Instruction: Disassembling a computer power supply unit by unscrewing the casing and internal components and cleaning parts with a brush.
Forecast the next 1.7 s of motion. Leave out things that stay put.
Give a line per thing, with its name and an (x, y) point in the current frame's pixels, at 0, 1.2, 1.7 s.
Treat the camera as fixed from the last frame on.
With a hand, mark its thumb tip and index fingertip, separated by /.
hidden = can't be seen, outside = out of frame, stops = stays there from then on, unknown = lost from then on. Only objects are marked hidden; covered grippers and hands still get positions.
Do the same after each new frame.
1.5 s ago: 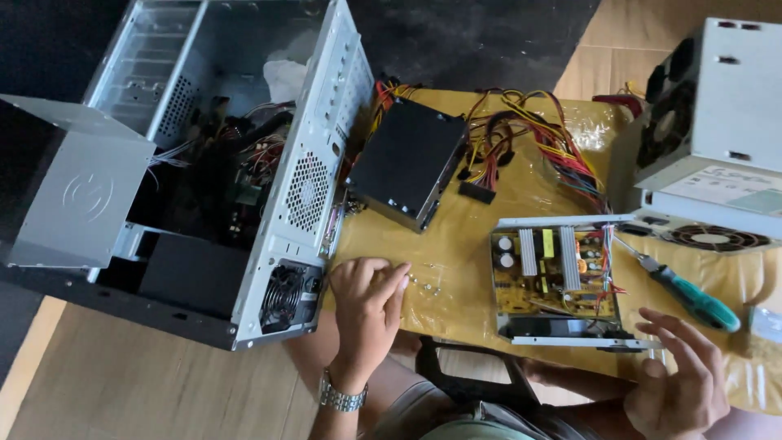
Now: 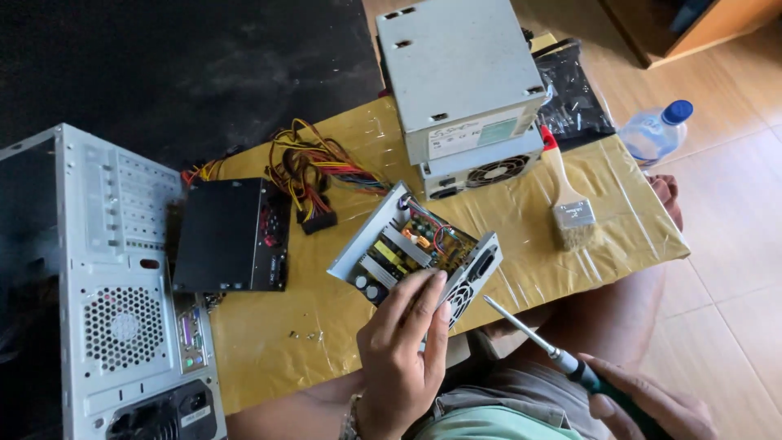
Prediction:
open silver power supply with exposed circuit board: (418, 257) (418, 290) (421, 282)
green-handled screwdriver: (580, 370) (469, 259) (314, 330)
left hand: (444, 303)/(444, 271) (386, 286)/(385, 241) (369, 284)/(389, 244)
right hand: (594, 398)/(583, 364) (474, 267)/(503, 208) (434, 301)/(406, 240)

